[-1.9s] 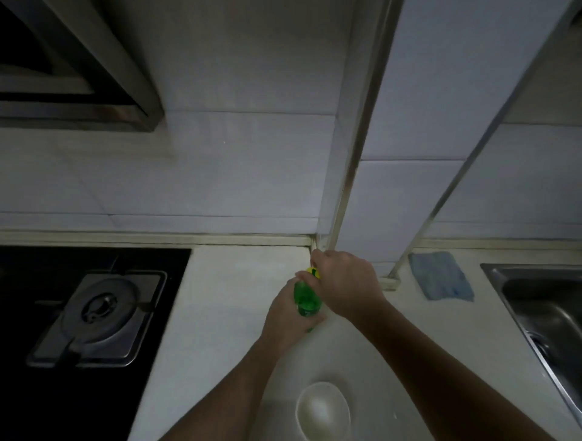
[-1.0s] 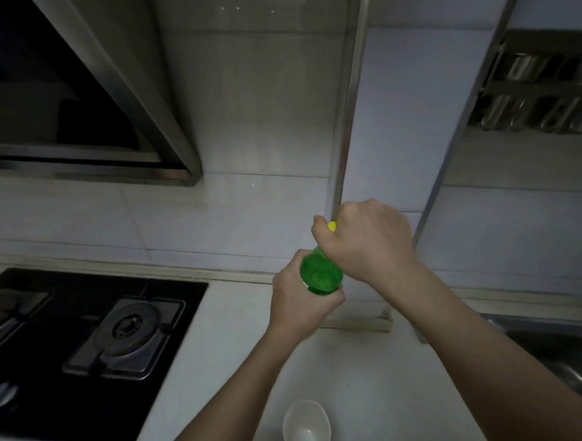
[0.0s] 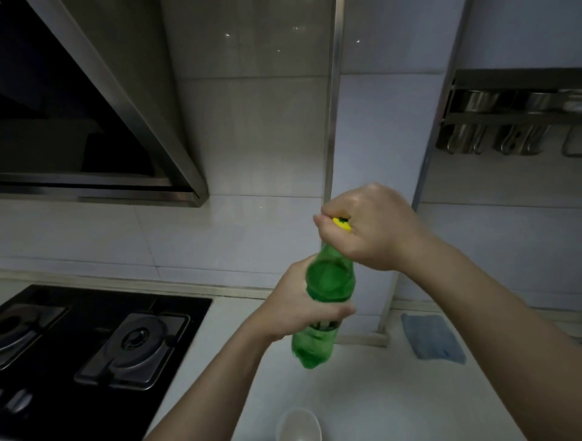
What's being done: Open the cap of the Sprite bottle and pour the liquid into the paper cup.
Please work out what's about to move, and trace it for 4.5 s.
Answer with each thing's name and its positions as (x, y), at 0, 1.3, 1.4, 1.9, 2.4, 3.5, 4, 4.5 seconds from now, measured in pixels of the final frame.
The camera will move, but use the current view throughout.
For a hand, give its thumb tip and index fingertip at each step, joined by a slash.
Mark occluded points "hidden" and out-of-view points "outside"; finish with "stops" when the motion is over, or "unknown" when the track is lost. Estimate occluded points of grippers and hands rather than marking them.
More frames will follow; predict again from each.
green Sprite bottle: (326, 296) (318, 273) (319, 275) (320, 281) (286, 332) outside outside outside
yellow bottle cap: (342, 223) (333, 201) (341, 205) (337, 214) (357, 286) (357, 436) (357, 440) outside
left hand: (354, 309)/(343, 284) (348, 274)/(333, 253) (347, 276)/(332, 256) (349, 282)/(334, 262) (309, 341)/(295, 316) outside/(253, 426) outside/(251, 428) outside/(246, 433)
right hand: (312, 215)/(349, 235) (318, 201)/(326, 206) (317, 199)/(332, 201) (327, 218)/(324, 216) (345, 284)/(344, 275) outside/(357, 416) outside/(357, 419) outside/(357, 418)

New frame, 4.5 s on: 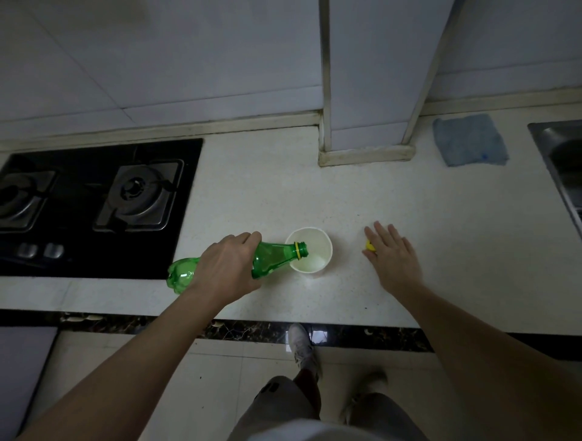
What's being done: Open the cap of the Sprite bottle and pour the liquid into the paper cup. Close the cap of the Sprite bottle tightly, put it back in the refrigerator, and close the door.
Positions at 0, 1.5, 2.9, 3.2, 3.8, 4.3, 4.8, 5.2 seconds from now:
green Sprite bottle: (238, 265) (235, 261) (240, 260) (252, 256) (238, 175) (262, 105) (285, 64) (291, 51)
yellow bottle cap: (370, 246) (369, 247) (367, 247) (374, 250) (272, 82) outside outside outside
left hand: (254, 280)/(253, 252) (249, 273)/(250, 248) (258, 274)/(257, 248) (275, 269)/(265, 246) (262, 185)/(244, 157) (292, 112)/(277, 69) (316, 80)/(313, 31) (329, 57)/(317, 10)
right hand: (367, 253)/(370, 228) (367, 254)/(371, 231) (366, 256)/(369, 234) (375, 266)/(378, 252) (268, 87)/(270, 77) outside outside outside

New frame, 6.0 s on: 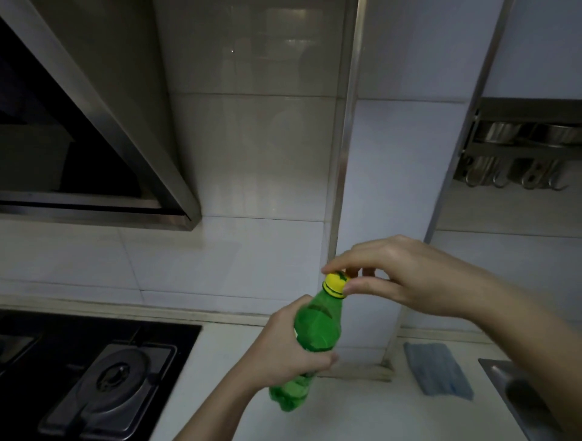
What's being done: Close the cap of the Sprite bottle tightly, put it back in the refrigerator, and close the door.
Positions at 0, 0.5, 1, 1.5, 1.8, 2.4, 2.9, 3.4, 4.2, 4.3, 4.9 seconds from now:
green Sprite bottle: (311, 343) (312, 359) (310, 362) (316, 349) (314, 318) (304, 291) (293, 308) (236, 360) hidden hidden hidden
yellow bottle cap: (336, 281) (335, 294) (337, 285) (345, 274) (344, 261) (303, 230) (297, 257) (227, 300) hidden hidden hidden
left hand: (338, 354)/(328, 322) (331, 377)/(333, 339) (323, 387)/(335, 354) (341, 367)/(336, 335) (343, 325)/(317, 298) (328, 287)/(311, 267) (313, 310)/(296, 290) (265, 356)/(237, 340) unknown
right hand: (339, 288)/(322, 273) (339, 300)/(316, 280) (320, 290)/(344, 286) (320, 271)/(355, 284) (317, 251)/(355, 278) (317, 355)/(321, 327) (289, 372)/(290, 351) (242, 432)/(244, 410) unknown

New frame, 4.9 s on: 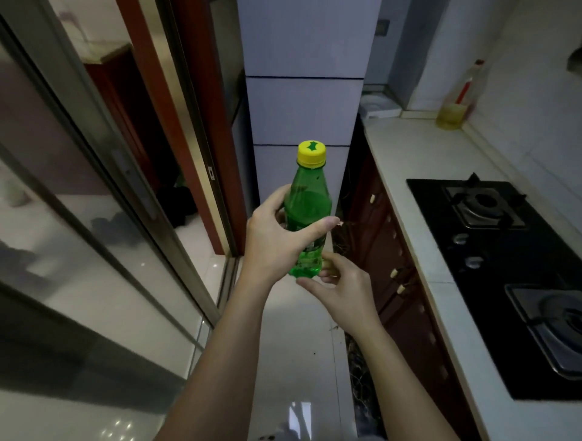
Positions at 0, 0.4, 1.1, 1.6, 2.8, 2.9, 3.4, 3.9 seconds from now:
green Sprite bottle: (308, 216) (290, 173) (321, 104) (308, 83) outside outside outside outside
yellow bottle cap: (312, 153) (292, 125) (322, 72) (309, 59) outside outside outside outside
white upper refrigerator door: (309, 36) (309, 36) (309, 36) (309, 36) (309, 36) (309, 36) outside outside
left hand: (334, 220)/(314, 196) (309, 168)/(292, 150) (336, 98)/(326, 90) (318, 76)/(311, 69) outside outside outside outside
right hand: (299, 282)/(313, 255) (284, 227)/(292, 210) (317, 143)/(321, 137) (303, 114)/(308, 113) (278, 23)/(276, 15) (276, 14)/(274, 8) (244, 6)/(237, 4) (236, 6)/outside

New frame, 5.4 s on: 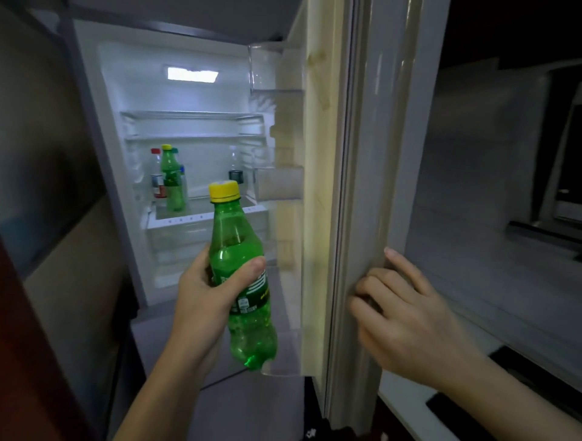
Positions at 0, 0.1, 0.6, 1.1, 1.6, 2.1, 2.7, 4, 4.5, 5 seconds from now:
green Sprite bottle: (240, 280) (261, 279) (281, 256) (227, 212) (207, 191) (202, 180) (208, 174) stops
yellow bottle cap: (224, 190) (248, 191) (269, 178) (216, 159) (202, 148) (195, 146) (205, 147) stops
white upper refrigerator door: (350, 209) (364, 211) (373, 194) stops
left hand: (262, 271)/(254, 250) (282, 271)/(272, 251) (302, 247)/(286, 231) (242, 206)/(230, 195) (218, 181)/(208, 176) (210, 173)/(205, 171) (215, 167)/(207, 164) (203, 208)/(198, 198) (211, 228)/(206, 217) (262, 255)/(255, 246)
right hand: (368, 301)/(366, 304) (389, 302)/(386, 305) (311, 333)/(317, 294) (231, 265)/(239, 256) (205, 231)/(215, 227) (201, 210)/(214, 211) (206, 198)/(213, 198) (211, 208)/(218, 201) (212, 226)/(219, 213) (264, 249)/(271, 237)

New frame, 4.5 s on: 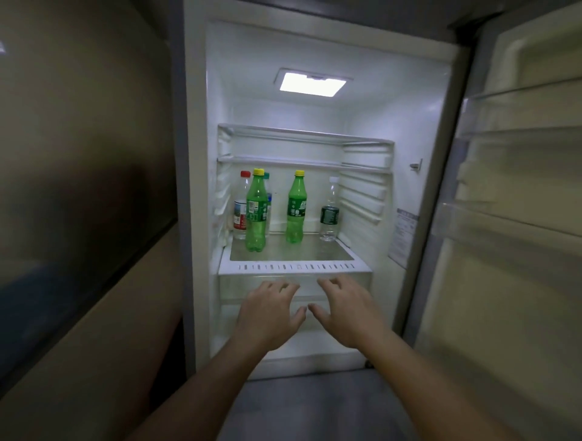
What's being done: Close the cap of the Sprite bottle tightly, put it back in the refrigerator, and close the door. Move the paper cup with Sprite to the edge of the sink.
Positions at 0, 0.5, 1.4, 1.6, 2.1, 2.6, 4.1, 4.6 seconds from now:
white upper refrigerator door: (509, 227) (509, 227) outside outside outside (397, 315) (310, 235) (369, 261)
left hand: (306, 304)/(298, 281) (419, 421)/(392, 378) unknown
right hand: (309, 302)/(319, 279) (434, 421)/(431, 374) unknown

